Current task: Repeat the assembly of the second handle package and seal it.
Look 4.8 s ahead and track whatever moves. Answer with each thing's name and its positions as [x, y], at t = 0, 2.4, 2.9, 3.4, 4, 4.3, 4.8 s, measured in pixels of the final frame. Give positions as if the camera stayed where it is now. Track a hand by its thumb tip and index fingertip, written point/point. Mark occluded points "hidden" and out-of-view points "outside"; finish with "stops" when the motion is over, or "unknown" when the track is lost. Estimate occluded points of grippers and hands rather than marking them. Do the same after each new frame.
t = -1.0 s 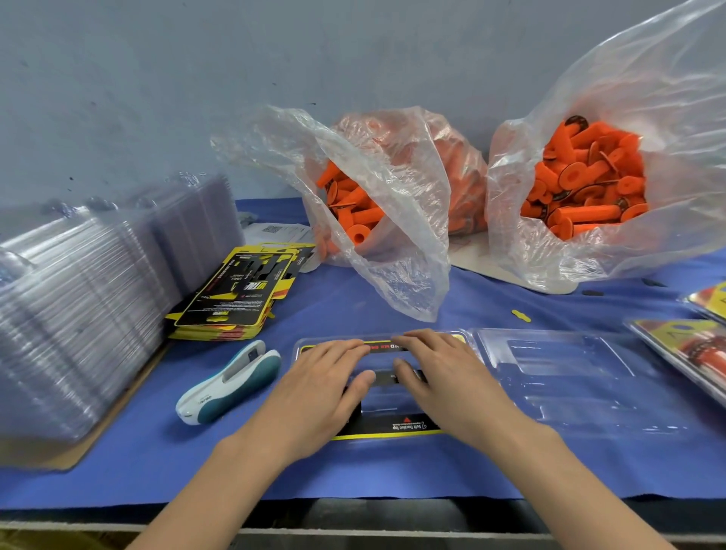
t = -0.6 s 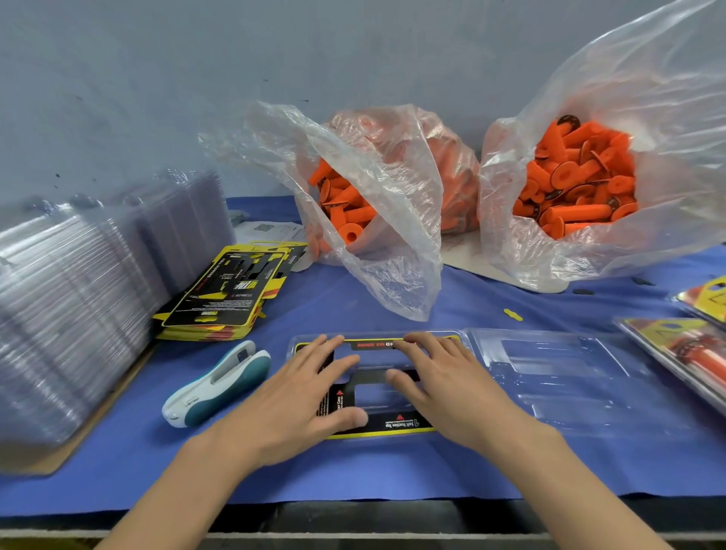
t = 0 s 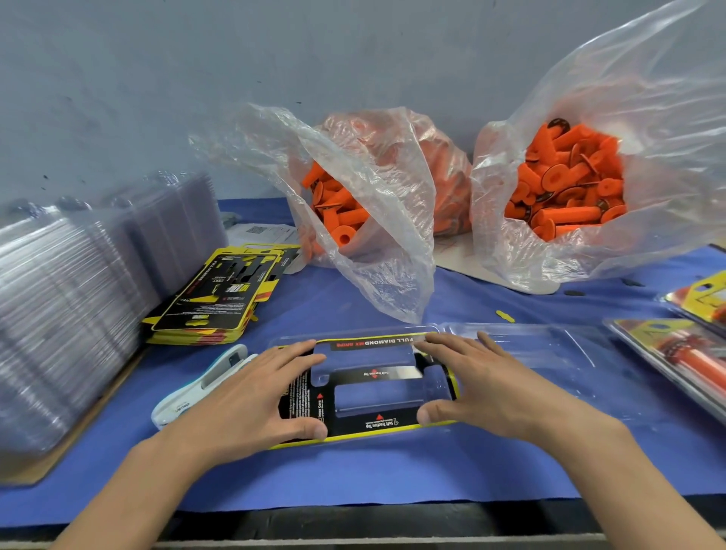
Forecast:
black and yellow printed card: [363, 386] [377, 376] stops
orange handle grip: hidden hidden [325, 182] [329, 214] [383, 303] [382, 305] [384, 313]
left hand: [329, 435]/[329, 351] [360, 239]/[358, 250] [360, 180]/[346, 180] [302, 160]/[315, 170] [334, 272]/[358, 268] [356, 296]/[355, 270] [346, 297]/[353, 281]
right hand: [413, 416]/[410, 336] [471, 283]/[455, 274] [437, 294]/[422, 287] [425, 281]/[423, 253] [419, 302]/[414, 281] [423, 302]/[415, 285] [433, 296]/[417, 294]

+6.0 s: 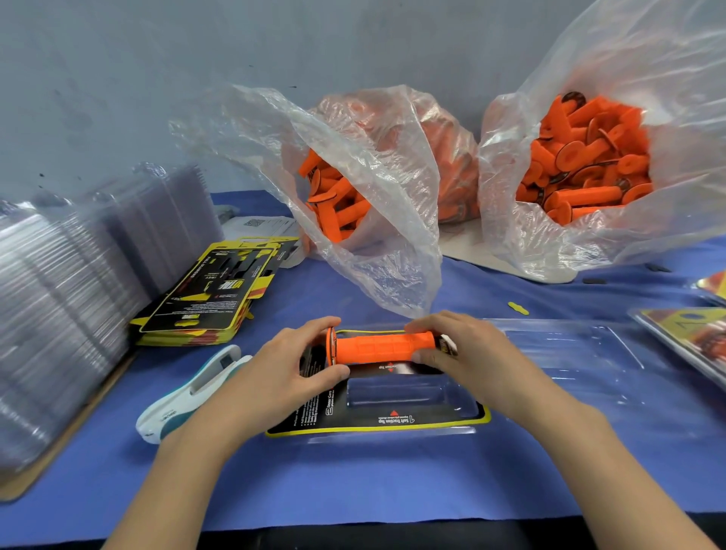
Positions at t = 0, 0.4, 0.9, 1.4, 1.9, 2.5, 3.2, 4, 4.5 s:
orange handle grip: hidden hidden hidden hidden hidden [590, 213] [588, 186] [403, 281] [367, 304]
left hand: [346, 367]/[339, 314] [346, 364]/[342, 321] [347, 359]/[348, 325] [348, 335]/[352, 320] [562, 211]/[571, 209] [577, 222]/[571, 209] [532, 182]/[541, 175] [376, 283]/[375, 260] [341, 324]/[335, 286]
right hand: [411, 353]/[404, 331] [411, 353]/[404, 335] [412, 345]/[404, 334] [441, 305]/[426, 304] [539, 257]/[521, 252] [605, 259]/[588, 243] [591, 243]/[582, 229] [409, 304]/[416, 246] [396, 327]/[413, 284]

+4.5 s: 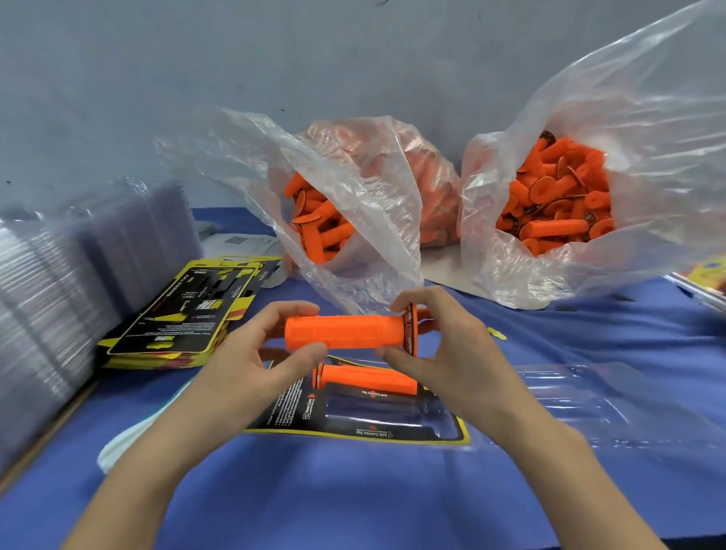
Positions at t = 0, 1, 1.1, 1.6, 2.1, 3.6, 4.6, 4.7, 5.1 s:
orange handle grip: [365, 378] [365, 378] [365, 378] [365, 378] [365, 378] [365, 378] [357, 377] [359, 369] [356, 361]
orange handle grip: [349, 331] [389, 422] [389, 423] [390, 421] [390, 421] [410, 419] [333, 421] stops
left hand: [323, 351]/[318, 312] [372, 438]/[372, 402] [369, 434]/[368, 409] [330, 381]/[333, 389] [303, 365]/[308, 371] [377, 421]/[381, 403] [327, 376]/[322, 377] [332, 372]/[330, 369] [341, 379]/[332, 377]
right hand: [377, 354]/[395, 312] [432, 382]/[414, 375] [427, 390]/[410, 381] [432, 370]/[416, 367] [481, 349]/[451, 338] [421, 443]/[440, 431] [353, 377]/[352, 354] [356, 371]/[354, 342] [370, 380]/[363, 359]

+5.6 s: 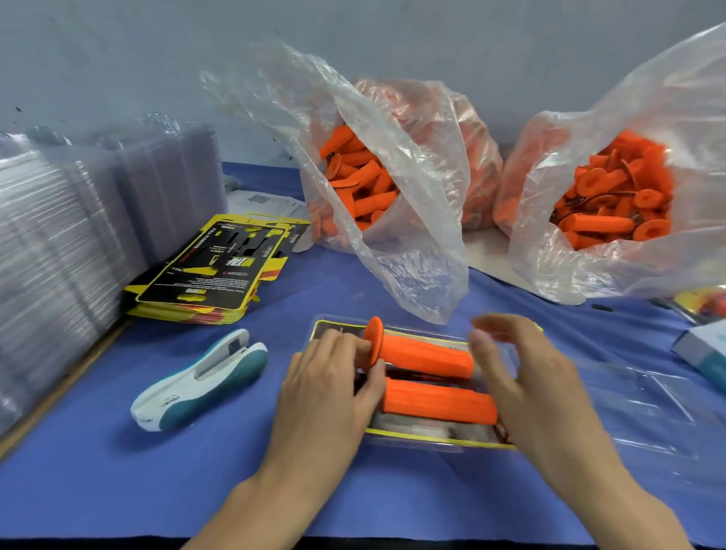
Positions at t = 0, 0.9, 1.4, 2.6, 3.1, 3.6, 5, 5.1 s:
orange handle grip: [417, 354] [528, 370] stops
orange handle grip: [442, 404] [498, 412] [526, 377] [461, 345] [465, 401] [459, 411] [440, 392] [440, 392]
left hand: [382, 362]/[372, 363] [372, 367]/[356, 381] [482, 409]/[472, 363] [462, 366]/[464, 341] [468, 413]/[465, 379] [461, 410]/[455, 400] [317, 306]/[318, 302] [314, 321]/[307, 312]
right hand: [473, 340]/[469, 335] [476, 437]/[504, 421] [500, 420]/[544, 376] [513, 435]/[498, 365] [515, 450]/[509, 354] [520, 421]/[506, 350] [595, 308]/[578, 287] [654, 337]/[643, 314]

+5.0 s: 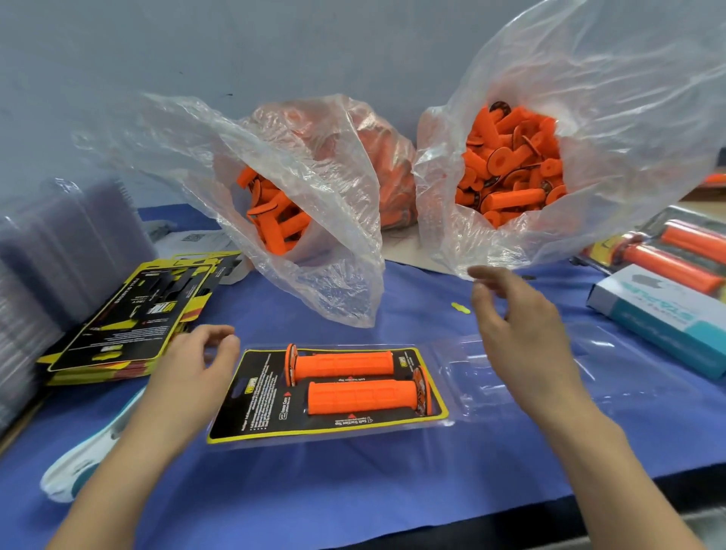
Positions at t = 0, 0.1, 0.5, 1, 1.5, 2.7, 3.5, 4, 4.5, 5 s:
clear plastic clamshell package: [448, 383] [448, 383] [440, 389] [432, 386] [387, 380] [343, 420] [353, 407] [362, 407] [381, 401] [375, 405]
black and yellow printed card: [331, 389] [331, 389] [318, 410] [310, 405] [329, 409] [343, 417] [352, 407] [363, 407] [381, 401] [375, 405]
orange handle grip: [340, 364] [340, 364] [324, 385] [314, 381] [330, 383] [350, 384] [346, 375] [361, 373] [383, 369] [379, 374]
orange handle grip: [368, 396] [368, 396] [364, 402] [356, 395] [375, 404] [404, 412] [406, 423] [403, 421] [398, 414] [405, 413]
left hand: [232, 338]/[236, 333] [234, 353]/[230, 345] [246, 379]/[246, 390] [260, 368]/[248, 390] [277, 373]/[266, 385] [288, 379]/[301, 387] [274, 365]/[292, 379] [346, 317]/[352, 301] [411, 340]/[376, 345] [359, 342]/[349, 357]
right hand: [482, 286]/[468, 269] [539, 302]/[532, 282] [608, 346]/[628, 330] [672, 292]/[667, 281] [458, 305]/[467, 247] [403, 328]/[397, 301] [409, 342]/[398, 345] [408, 335]/[400, 330] [408, 344]/[400, 338] [412, 342]/[406, 327]

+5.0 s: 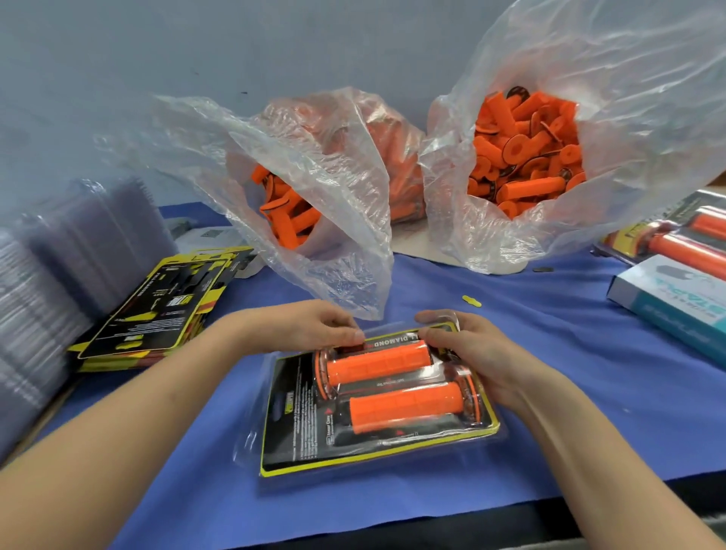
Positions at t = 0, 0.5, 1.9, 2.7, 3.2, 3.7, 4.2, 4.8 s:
clear plastic clamshell package: [372, 395] [403, 377] [400, 357] [377, 360] [366, 357] [361, 356] stops
black and yellow printed card: [372, 395] [403, 377] [400, 357] [377, 360] [366, 357] [361, 356] stops
orange handle grip: [374, 364] [401, 351] [399, 337] [385, 340] [370, 338] [371, 336] stops
orange handle grip: [412, 405] [436, 389] [429, 366] [397, 374] [388, 372] [387, 370] [389, 361] [392, 365]
white and teal stapler: [133, 421] [133, 421] [133, 421] [133, 421] [133, 421] [158, 409] [332, 476] [373, 442]
left hand: [365, 335]/[356, 349] [322, 374]/[320, 387] [341, 408]/[340, 412] [306, 402]/[307, 406] [297, 404]/[298, 408] [192, 414]/[144, 405] [343, 398]/[377, 449] [391, 376]/[408, 415]
right hand: [419, 334]/[412, 320] [443, 325]/[438, 313] [438, 397]/[418, 388] [413, 395]/[419, 399] [417, 393]/[414, 399] [412, 399]/[410, 399] [419, 391]/[412, 387] [411, 393]/[408, 394]

